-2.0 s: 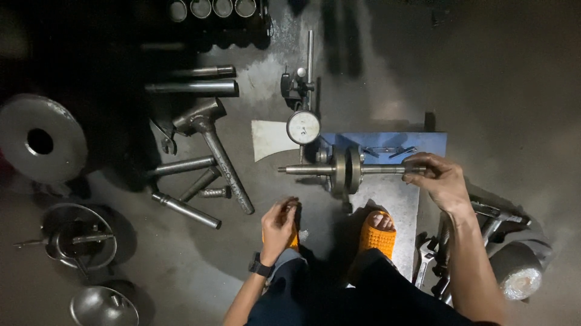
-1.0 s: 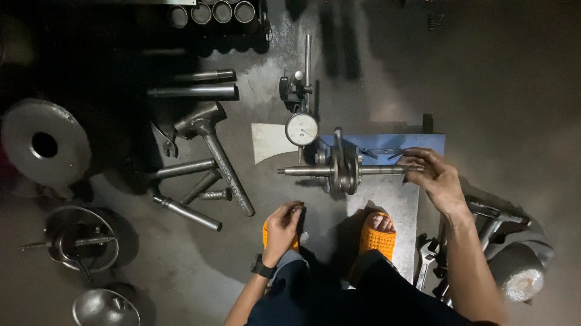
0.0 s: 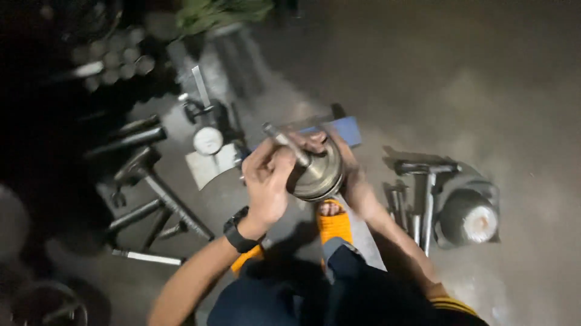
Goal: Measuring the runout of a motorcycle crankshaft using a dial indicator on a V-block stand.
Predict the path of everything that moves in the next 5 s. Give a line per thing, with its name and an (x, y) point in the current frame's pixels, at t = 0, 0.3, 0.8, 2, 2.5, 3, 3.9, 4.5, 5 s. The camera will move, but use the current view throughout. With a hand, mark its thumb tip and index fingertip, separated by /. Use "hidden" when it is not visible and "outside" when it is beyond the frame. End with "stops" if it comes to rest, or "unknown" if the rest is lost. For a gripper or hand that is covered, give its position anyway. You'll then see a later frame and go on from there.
steel motorcycle crankshaft with connecting rod: (314, 169) (414, 165) outside (256, 177) (259, 174) (261, 171) (266, 171) (271, 171) (265, 170)
left hand: (296, 145)/(296, 160) (409, 161)/(405, 124) (339, 163)/(345, 139) (224, 192)/(224, 195) (234, 187)/(236, 194) (239, 189)/(237, 186) (252, 208)/(253, 201) stops
right hand: (320, 195)/(336, 138) (442, 172)/(412, 174) outside (293, 171)/(289, 165) (283, 166)/(279, 161) (286, 165)/(281, 150) (312, 163)/(311, 152) (317, 151)/(319, 156) (308, 163)/(308, 150)

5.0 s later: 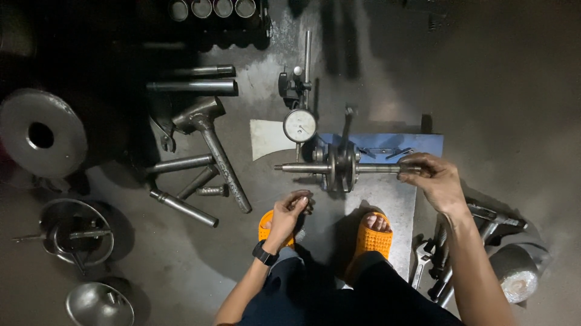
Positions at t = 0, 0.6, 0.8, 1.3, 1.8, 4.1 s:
steel motorcycle crankshaft with connecting rod: (342, 168) (341, 168) (341, 168) (341, 168) (342, 168) outside
left hand: (309, 198)/(310, 191) (308, 198)/(309, 191) (307, 197)/(309, 190) (309, 197)/(311, 191) (305, 185)/(303, 178) unknown
right hand: (396, 179)/(401, 164) (406, 165)/(401, 158) (411, 164)/(401, 170) (397, 179)/(400, 164) (406, 171)/(406, 152) outside

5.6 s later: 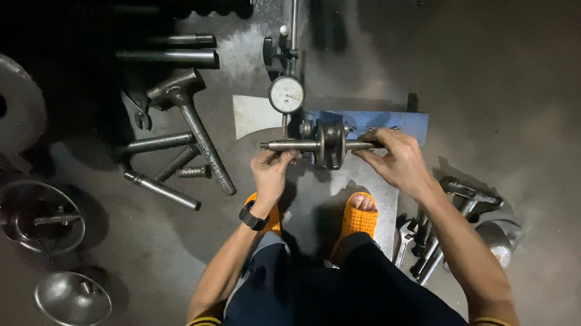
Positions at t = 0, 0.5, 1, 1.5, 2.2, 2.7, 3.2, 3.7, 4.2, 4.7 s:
left hand: (295, 151)/(293, 150) (294, 168)/(290, 159) (292, 179)/(293, 173) stops
right hand: (359, 152)/(363, 142) (390, 137)/(387, 143) (392, 140)/(391, 148) (388, 152)/(390, 136) (386, 152)/(388, 136) (388, 148)/(390, 137) (387, 151)/(394, 139) (393, 139)/(389, 140) (387, 154)/(393, 132) (387, 151)/(390, 139)

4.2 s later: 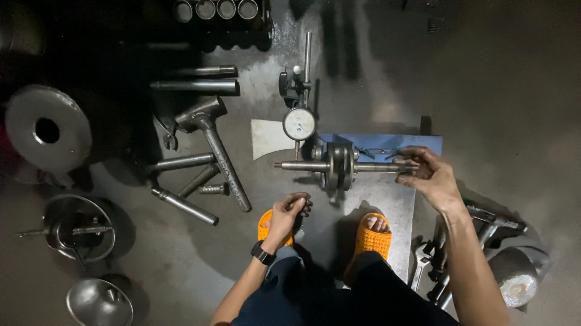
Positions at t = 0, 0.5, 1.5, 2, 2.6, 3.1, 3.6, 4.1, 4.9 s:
steel motorcycle crankshaft with connecting rod: (340, 167) (340, 166) (340, 166) (340, 167) (384, 224) (515, 230) (545, 272) (580, 322) (342, 192)
left hand: (305, 200)/(307, 195) (304, 199)/(305, 195) (307, 199)/(308, 195) (307, 195)/(306, 189) (350, 219)/(357, 203) (540, 238)/(552, 198) (293, 112)/(300, 109) (433, 251)/(441, 234) (310, 199)/(308, 199)
right hand: (397, 179)/(403, 157) (397, 176)/(400, 165) (405, 164)/(400, 160) (398, 175)/(401, 167) (412, 252)/(425, 207) (551, 251)/(521, 245) outside (566, 311)/outside (377, 194)/(376, 188)

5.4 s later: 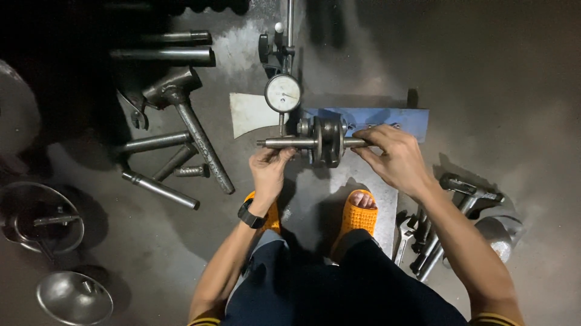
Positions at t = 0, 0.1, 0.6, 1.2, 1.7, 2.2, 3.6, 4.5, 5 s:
steel motorcycle crankshaft with connecting rod: (327, 142) (327, 141) (327, 143) (329, 142) (328, 142) (328, 141) (328, 141) (337, 179) (348, 186)
left hand: (293, 148)/(291, 146) (293, 148)/(290, 145) (304, 176)/(302, 171) (300, 177)/(301, 171) (300, 176)/(302, 173) (299, 177)/(301, 173) (273, 93)/(253, 55) (307, 151)/(338, 150) (338, 131)/(390, 146)
right hand: (359, 148)/(359, 139) (359, 148)/(358, 138) (392, 136)/(388, 152) (387, 147)/(388, 140) (394, 136)/(390, 139) (388, 153)/(392, 138) (351, 148)/(353, 119) (403, 152)/(392, 158) (395, 223)/(399, 196)

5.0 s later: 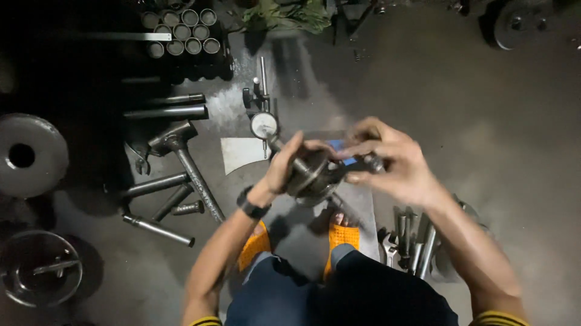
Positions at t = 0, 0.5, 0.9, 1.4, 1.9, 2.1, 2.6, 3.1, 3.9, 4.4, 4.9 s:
steel motorcycle crankshaft with connecting rod: (313, 174) (320, 177) (304, 166) (301, 159) (301, 159) (305, 163) (306, 164) (307, 164) (306, 164) stops
left hand: (300, 135)/(339, 144) (271, 162)/(271, 170) (275, 176)/(277, 180) (272, 169)/(275, 172) (271, 187)/(273, 185) (274, 205)/(277, 200) (274, 204)/(276, 202) (273, 203)/(275, 201) (273, 204)/(275, 202) (273, 199)/(276, 199) (270, 174)/(266, 173)
right hand: (344, 184)/(342, 164) (322, 199)/(329, 186) (302, 177)/(310, 166) (294, 168)/(301, 159) (352, 168)/(344, 167) (351, 150)/(346, 152) (335, 166)/(336, 157) (334, 163)/(334, 160) (333, 169)/(335, 154) (331, 171)/(335, 157) (331, 163)/(329, 156)

